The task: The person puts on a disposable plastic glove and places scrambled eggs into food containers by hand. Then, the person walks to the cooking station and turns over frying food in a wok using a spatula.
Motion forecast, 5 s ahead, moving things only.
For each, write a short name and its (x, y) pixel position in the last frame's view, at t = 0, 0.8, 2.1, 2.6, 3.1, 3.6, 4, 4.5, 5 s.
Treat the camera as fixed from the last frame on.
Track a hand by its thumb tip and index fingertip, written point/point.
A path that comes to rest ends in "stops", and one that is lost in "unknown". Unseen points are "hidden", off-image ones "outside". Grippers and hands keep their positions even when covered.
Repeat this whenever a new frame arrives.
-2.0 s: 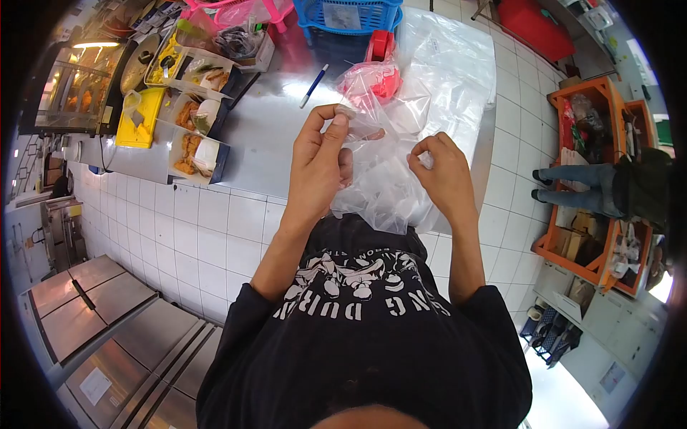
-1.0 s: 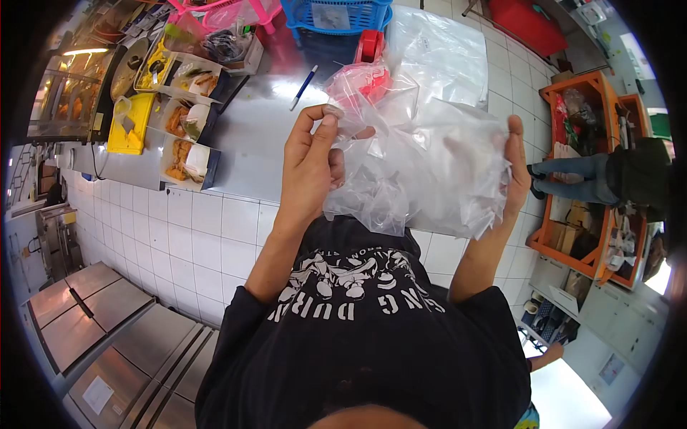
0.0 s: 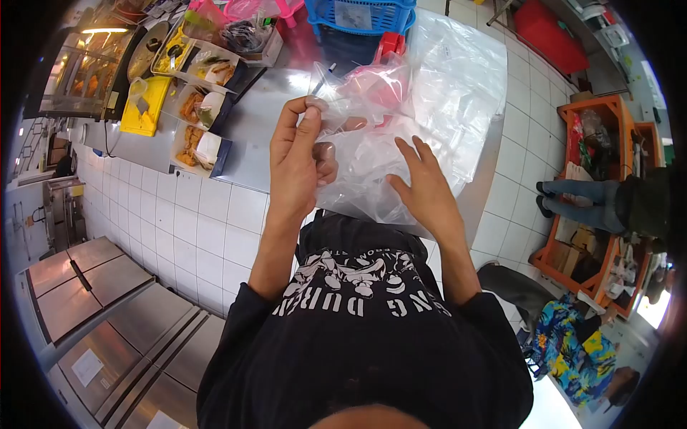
clear plastic bag: (370, 150) (374, 168) (291, 82) stops
paper meal box with fried chicken and rice: (202, 149) (202, 149) (210, 151) (232, 157) (253, 162) (206, 139) stops
left hand: (311, 109)/(321, 106) (388, 165)/(394, 160) (181, 159)/(185, 156) (196, 162)/(199, 153) (186, 139)/(188, 123) (153, 124)/(155, 122) (130, 89)/(130, 88) (119, 116)/(118, 112) (127, 115)/(127, 109)
right hand: (397, 172)/(406, 142) (335, 169)/(333, 161) (223, 132)/(230, 127) (230, 137)/(227, 131) (260, 126)/(255, 122) (157, 100)/(155, 97) (113, 112)/(116, 109) (123, 92)/(128, 86) (135, 87)/(141, 85)

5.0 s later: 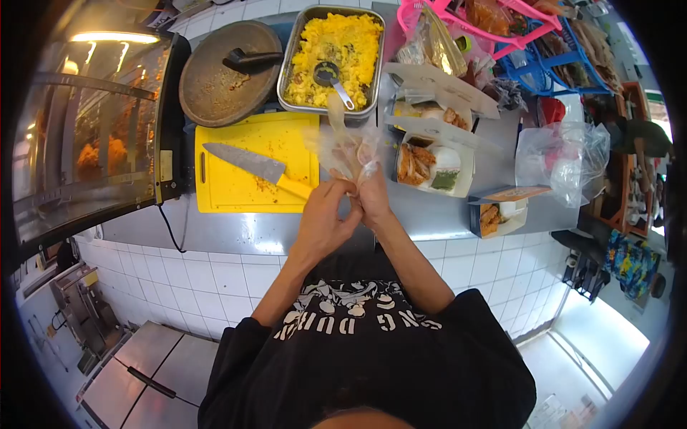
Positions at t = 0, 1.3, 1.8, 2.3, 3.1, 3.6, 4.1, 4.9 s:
clear disposable plastic glove: (350, 152) (352, 83) (334, 66) (368, 27) (359, 51) (350, 76) (347, 86) (459, 192)
small metal scoop: (328, 77) (326, 74) (323, 70) (359, 29) (346, 42) (338, 62) (336, 66) (442, 174)
left hand: (354, 201)/(352, 191) (318, 142)/(310, 134) (288, 105)/(276, 96) (290, 108)/(279, 96) (291, 109)/(278, 98) (272, 195)/(273, 189) (287, 209)/(285, 202) (313, 223)/(313, 215)
right hand: (370, 147)/(347, 138) (327, 67)/(341, 60) (322, 64)/(323, 59) (359, 32)/(346, 17) (327, 48)/(334, 37) (330, 58)/(340, 53) (328, 70)/(346, 62) (446, 190)/(456, 168)

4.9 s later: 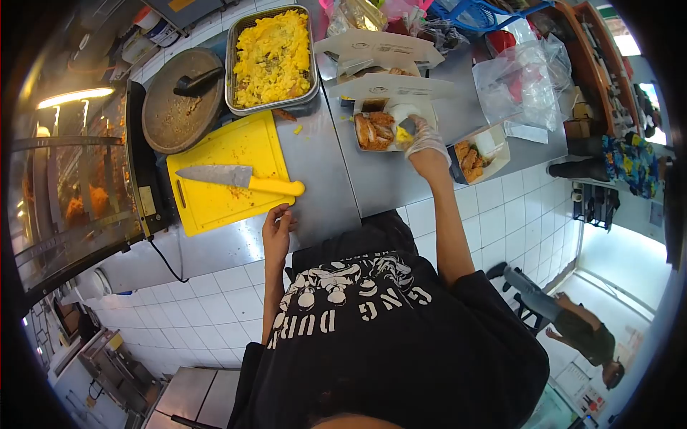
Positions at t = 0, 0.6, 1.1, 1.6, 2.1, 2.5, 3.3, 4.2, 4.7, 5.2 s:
clear disposable plastic glove: (426, 142) (416, 149) (415, 152) (443, 139) (288, 33) (274, 27) (277, 42) (487, 162) (508, 175) (517, 159)
small metal scoop: (406, 131) (402, 132) (403, 133) (432, 115) (262, 28) (242, 30) (249, 40) (486, 131) (508, 161) (516, 144)
left hand: (288, 212)/(288, 206) (286, 217)/(286, 211) (285, 215)/(285, 210) (275, 207)/(275, 201) (239, 109)/(219, 104) (241, 105)/(222, 100) (239, 119)/(224, 116) (276, 202)/(278, 194) (330, 198)/(331, 189) (451, 202)/(453, 183)
right hand: (410, 142)/(414, 117) (404, 147)/(405, 116) (399, 145)/(411, 116) (430, 125)/(443, 108) (269, 33)/(271, 17) (262, 52)/(246, 26) (249, 35)/(263, 39) (500, 128)/(478, 125) (508, 154)/(506, 150) (512, 138)/(507, 135)

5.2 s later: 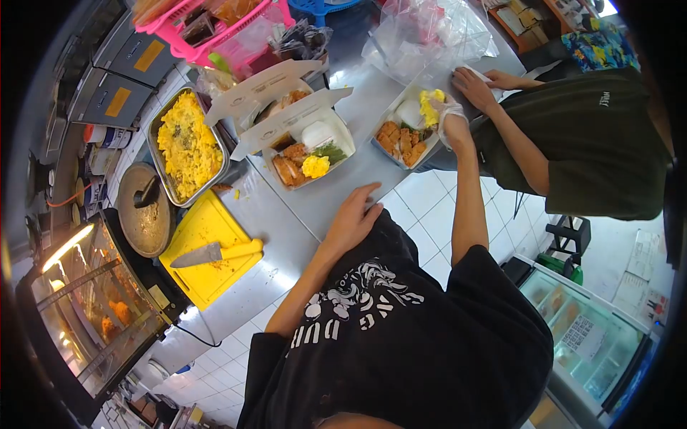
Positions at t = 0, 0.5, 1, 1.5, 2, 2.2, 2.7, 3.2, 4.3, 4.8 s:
clear disposable plastic glove: (451, 116) (439, 119) (437, 107) (435, 118) (443, 109) (455, 108) (201, 165) (216, 246) (270, 209) hidden
small metal scoop: (433, 105) (416, 116) (418, 100) (428, 103) (442, 92) (450, 91) (199, 157) (185, 142) (185, 142) hidden
left hand: (381, 207)/(378, 185) (400, 172)/(388, 145) (406, 156)/(403, 144) (398, 169)/(396, 159) (391, 194)/(388, 179) (360, 212)/(357, 200) (281, 251)/(278, 241) (208, 262)/(215, 249) (282, 247)/(277, 238) unknown
right hand: (432, 98)/(429, 95) (417, 106)/(416, 104) (425, 107)/(421, 86) (423, 120)/(419, 94) (427, 104)/(436, 84) (440, 98)/(453, 81) (187, 181)/(180, 154) (224, 267)/(203, 248) (585, 418)/(602, 406) unknown

